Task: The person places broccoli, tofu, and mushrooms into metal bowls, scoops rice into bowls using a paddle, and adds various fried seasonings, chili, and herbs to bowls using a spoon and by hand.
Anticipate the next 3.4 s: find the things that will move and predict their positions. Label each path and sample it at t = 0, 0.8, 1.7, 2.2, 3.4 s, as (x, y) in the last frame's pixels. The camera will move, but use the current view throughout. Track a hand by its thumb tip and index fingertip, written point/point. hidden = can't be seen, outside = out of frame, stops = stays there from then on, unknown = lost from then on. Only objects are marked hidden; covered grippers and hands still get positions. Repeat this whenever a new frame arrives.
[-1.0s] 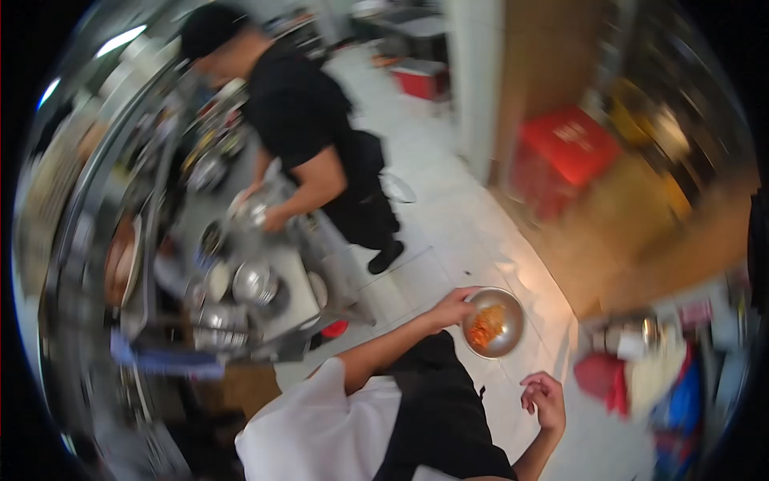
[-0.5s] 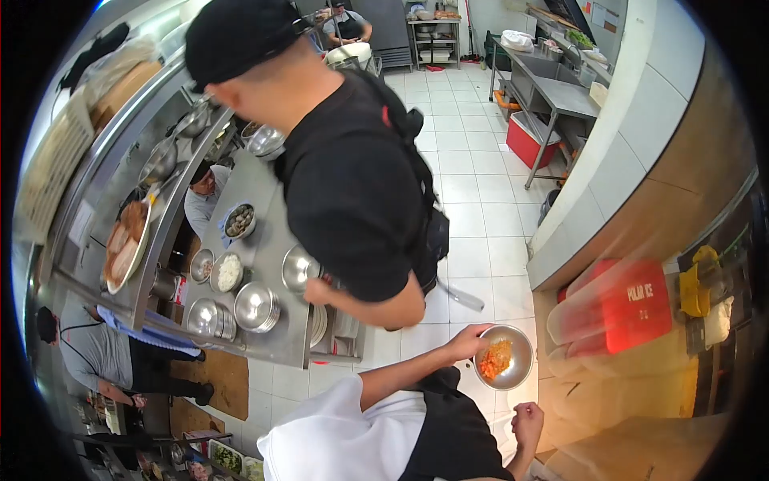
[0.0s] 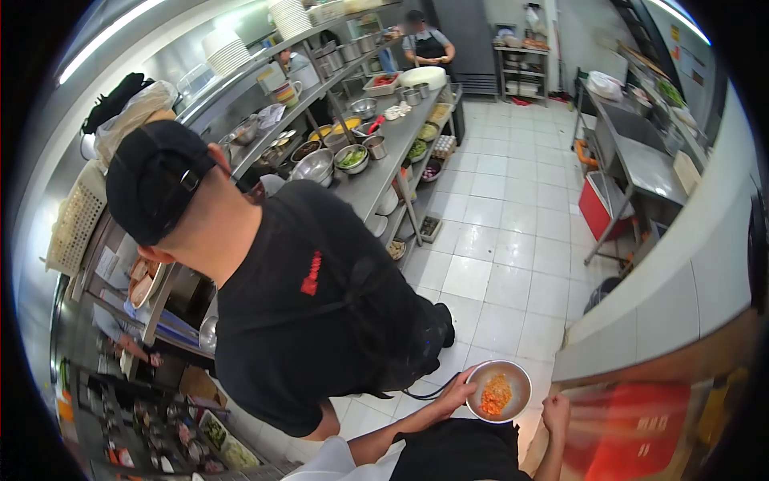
small steel bowl with orange seasonings: (497, 391) (517, 212) (472, 122) (431, 110) (389, 109)
left hand: (475, 388)/(488, 367) (504, 228)/(498, 216) (428, 139)/(425, 139) (369, 90)/(367, 90) (301, 58)/(297, 61)
right hand: (549, 398)/(548, 402) (540, 215)/(534, 220) (485, 125)/(479, 124) (441, 108)/(435, 110) (354, 50)/(350, 50)

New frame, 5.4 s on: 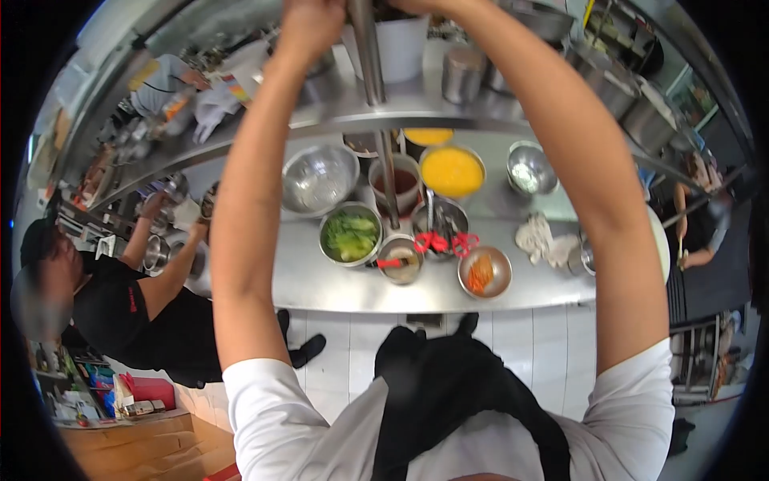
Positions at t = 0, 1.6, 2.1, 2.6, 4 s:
small steel bowl with orange seasonings: (484, 272) (484, 272) (484, 272) (484, 272) (439, 327)
pinch of green herbs: hidden (480, 273) (480, 273) (480, 273) (437, 326)

